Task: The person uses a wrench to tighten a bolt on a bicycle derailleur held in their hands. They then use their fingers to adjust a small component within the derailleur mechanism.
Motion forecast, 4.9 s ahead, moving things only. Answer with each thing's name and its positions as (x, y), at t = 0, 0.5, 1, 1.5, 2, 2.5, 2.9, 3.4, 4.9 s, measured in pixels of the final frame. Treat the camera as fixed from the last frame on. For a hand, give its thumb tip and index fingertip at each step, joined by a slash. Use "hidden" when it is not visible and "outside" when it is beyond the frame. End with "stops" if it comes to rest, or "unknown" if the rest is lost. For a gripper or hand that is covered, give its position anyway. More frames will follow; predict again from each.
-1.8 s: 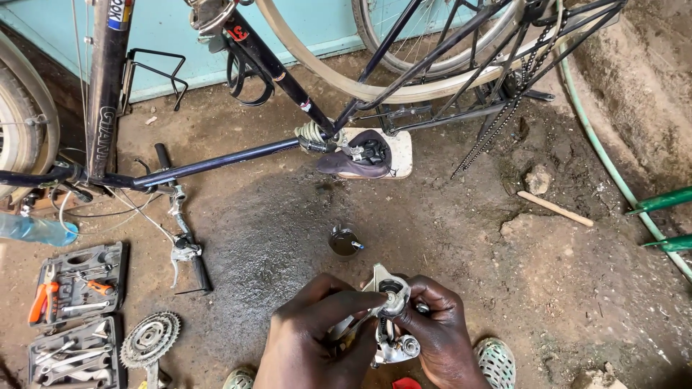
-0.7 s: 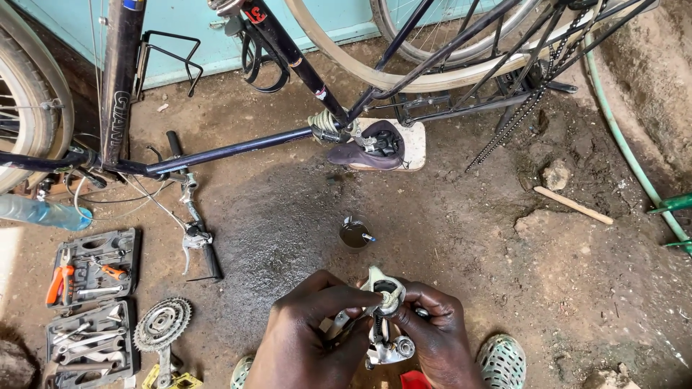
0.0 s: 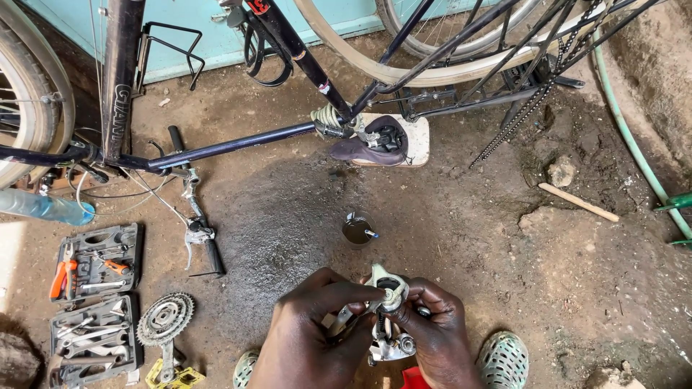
silver bicycle rear derailleur: (385, 317) (382, 317) (378, 317) (378, 316) (381, 313) (383, 313) (384, 312) (385, 311) (372, 289)
silver ring wrench: (423, 310) (421, 314) (419, 314) (415, 312) (419, 309) (422, 308) (422, 307) (425, 307) (392, 269)
left hand: (369, 321)/(386, 297) (366, 322)/(383, 298) (361, 319)/(376, 295) (361, 315)/(374, 293) (364, 314)/(376, 290) (370, 309)/(374, 290) (373, 308)/(375, 290) (375, 310)/(376, 290) (336, 275)/(340, 286)
right hand: (384, 304)/(388, 296) (380, 309)/(386, 291) (387, 303)/(387, 297) (380, 304)/(382, 296) (379, 302)/(385, 289) (382, 300)/(387, 282) (386, 299)/(384, 283) (383, 299)/(386, 283) (383, 267)/(379, 248)

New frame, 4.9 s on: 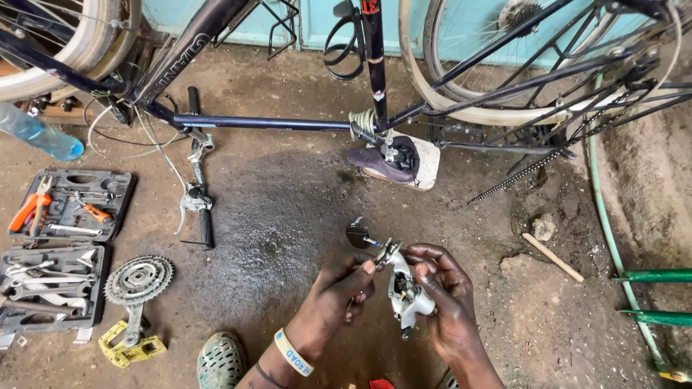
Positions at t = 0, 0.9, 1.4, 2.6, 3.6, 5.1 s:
silver bicycle rear derailleur: (402, 285) (376, 268) (383, 281) (377, 295) (377, 297) (379, 309)
silver ring wrench: (423, 271) (460, 328) (567, 294) (425, 267) (397, 310) (429, 292)
left hand: (372, 266)/(372, 276) (349, 248)/(357, 266) (354, 244)/(354, 274) (353, 258)/(348, 293) (355, 259)/(355, 290) (363, 270)/(357, 296)
right hand: (416, 268)/(412, 250) (509, 250)/(478, 253) (682, 293)/(600, 275) (436, 272)/(428, 265) (390, 316)/(385, 310) (408, 303)/(399, 282)

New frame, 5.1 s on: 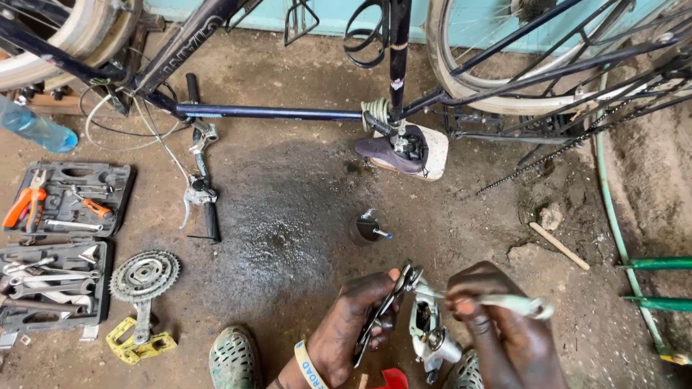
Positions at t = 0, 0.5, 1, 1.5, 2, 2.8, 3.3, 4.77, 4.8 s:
silver bicycle rear derailleur: (417, 313) (403, 291) (412, 311) (407, 305) (410, 310) (404, 305) (405, 288) (384, 273) (385, 272)
silver ring wrench: (481, 299) (439, 365) (490, 265) (467, 312) (466, 307) (465, 294) (477, 269) (406, 283) (406, 282)
left hand: (397, 273)/(393, 300) (388, 264)/(373, 300) (391, 270)/(384, 300) (385, 266)/(376, 298) (390, 269)/(383, 303) (386, 269)/(374, 302) (385, 281)/(376, 297) (370, 265)/(372, 286) (370, 267)/(374, 286)
right hand: (457, 310)/(449, 289) (410, 332)/(411, 330) (487, 264)/(467, 276) (438, 309)/(423, 305) (439, 309)/(424, 300) (448, 301)/(435, 299) (490, 260)/(464, 270) (388, 285)/(384, 291) (389, 285)/(385, 291)

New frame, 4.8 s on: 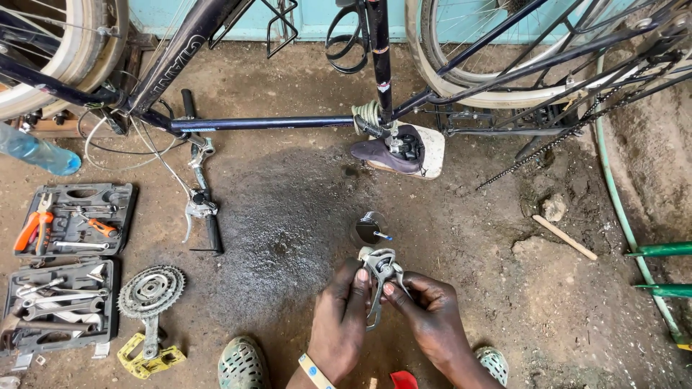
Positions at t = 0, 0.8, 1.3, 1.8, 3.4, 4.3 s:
silver bicycle rear derailleur: (379, 277) (359, 265) (355, 246) (355, 225) (229, 279) (220, 296)
silver ring wrench: (402, 285) (417, 280) (424, 264) (410, 250) hidden (242, 275)
left hand: (364, 273)/(369, 291) (344, 259)/(356, 276) (339, 241)/(350, 258) (346, 224)/(356, 229) (231, 286)/(237, 283) (210, 300)/(221, 293)
right hand: (385, 289)/(382, 295) (385, 285)/(389, 253) (408, 258)/(392, 285) (384, 251)/(378, 240) unknown

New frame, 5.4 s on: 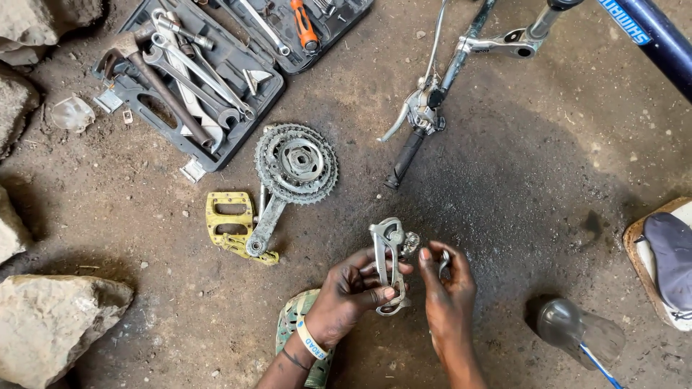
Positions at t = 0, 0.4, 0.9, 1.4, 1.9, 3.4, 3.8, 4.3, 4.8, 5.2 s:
silver bicycle rear derailleur: (390, 257) (369, 250) (362, 248) (427, 269) outside outside outside hidden outside outside
silver ring wrench: (443, 265) (418, 288) (407, 288) (452, 318) outside outside outside outside hidden hidden
left hand: (397, 293)/(398, 256) (385, 285)/(379, 256) (378, 285)/(372, 258) (441, 327)/(436, 295) outside outside outside unknown
right hand: (422, 259)/(427, 248) (390, 293)/(394, 278) (385, 290)/(387, 283) (427, 317)/(431, 293) outside outside outside outside unknown

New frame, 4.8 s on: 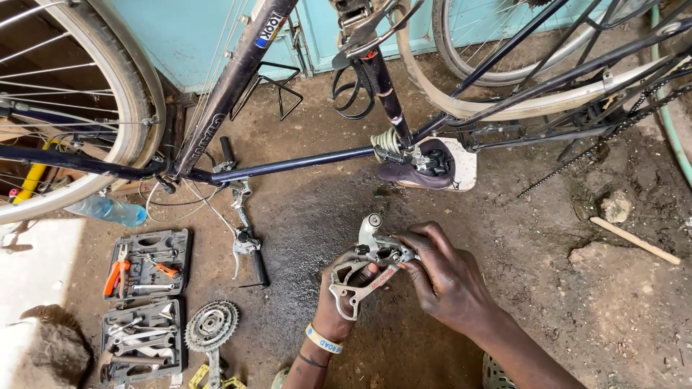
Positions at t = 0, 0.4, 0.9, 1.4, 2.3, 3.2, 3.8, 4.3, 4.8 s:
silver bicycle rear derailleur: (371, 261) (372, 259) (386, 238) (395, 232) (395, 232) (393, 228) stops
silver ring wrench: (409, 243) (398, 234) (418, 216) (427, 212) (424, 210) (422, 206) (421, 207) (421, 206) (433, 218)
left hand: (377, 265)/(379, 264) (373, 268)/(375, 258) (367, 260)/(372, 244) (347, 261)/(362, 247) (371, 269)/(365, 248) stops
right hand: (405, 259)/(399, 235) (405, 262)/(403, 237) (421, 249)/(423, 224) (425, 242)/(430, 218) (428, 238)/(428, 219) (419, 235)/(426, 210) (419, 236)/(426, 212) (423, 235)/(432, 205) (424, 235)/(428, 211)

